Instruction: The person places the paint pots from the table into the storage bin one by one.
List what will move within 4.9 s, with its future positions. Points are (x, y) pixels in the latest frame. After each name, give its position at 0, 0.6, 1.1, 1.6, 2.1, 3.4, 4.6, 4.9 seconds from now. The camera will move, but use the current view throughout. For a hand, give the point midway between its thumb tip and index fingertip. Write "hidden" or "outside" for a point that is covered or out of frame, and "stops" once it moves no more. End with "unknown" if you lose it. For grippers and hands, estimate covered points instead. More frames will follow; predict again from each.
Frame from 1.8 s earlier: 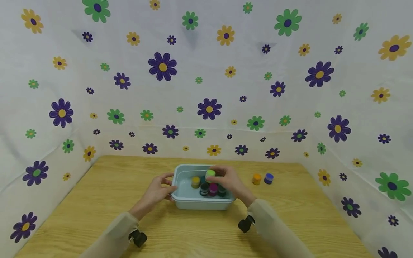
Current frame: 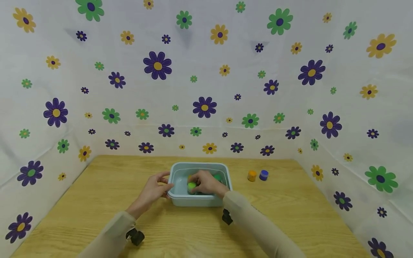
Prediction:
right hand: (191, 186) (191, 185) (192, 183) (200, 178) (211, 170) (243, 166) (245, 176) (244, 174)

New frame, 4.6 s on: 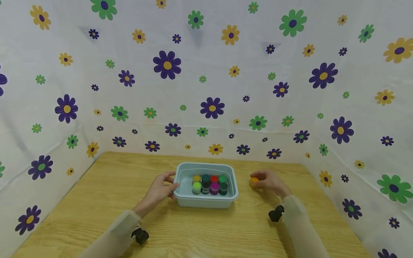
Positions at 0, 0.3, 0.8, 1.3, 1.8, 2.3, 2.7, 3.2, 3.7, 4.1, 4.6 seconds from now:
orange paint pot: (254, 182) (252, 181) (247, 174) (237, 171) (227, 171) (210, 176) (200, 178) (189, 180) (188, 180) (189, 181) (189, 184)
right hand: (251, 178) (250, 176) (245, 170) (234, 168) (224, 169) (208, 174) (199, 176) (188, 178) stops

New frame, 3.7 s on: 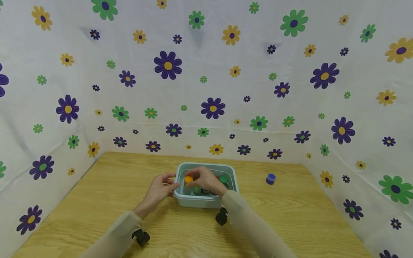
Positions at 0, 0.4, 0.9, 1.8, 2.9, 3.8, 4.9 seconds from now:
right hand: (187, 179) (188, 179) (188, 181) (191, 179) (192, 179) (208, 174) (238, 171)

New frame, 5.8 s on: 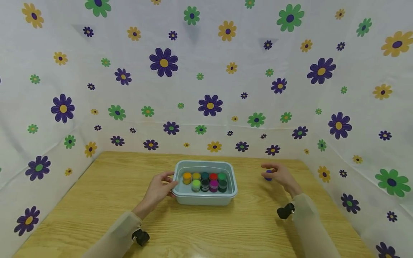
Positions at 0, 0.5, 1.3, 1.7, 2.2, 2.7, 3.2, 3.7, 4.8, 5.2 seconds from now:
blue paint pot: (268, 175) (269, 175) (268, 177) (264, 177) (255, 175) (243, 175) (233, 173) (215, 174) (193, 178) (189, 179)
right hand: (261, 168) (266, 170) (265, 173) (261, 174) (252, 172) (241, 172) (230, 170) (213, 172) (191, 175) (188, 177)

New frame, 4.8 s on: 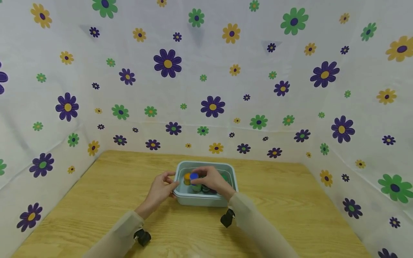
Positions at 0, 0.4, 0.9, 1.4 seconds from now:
blue paint pot: (194, 178) (190, 179) (189, 184) (188, 185)

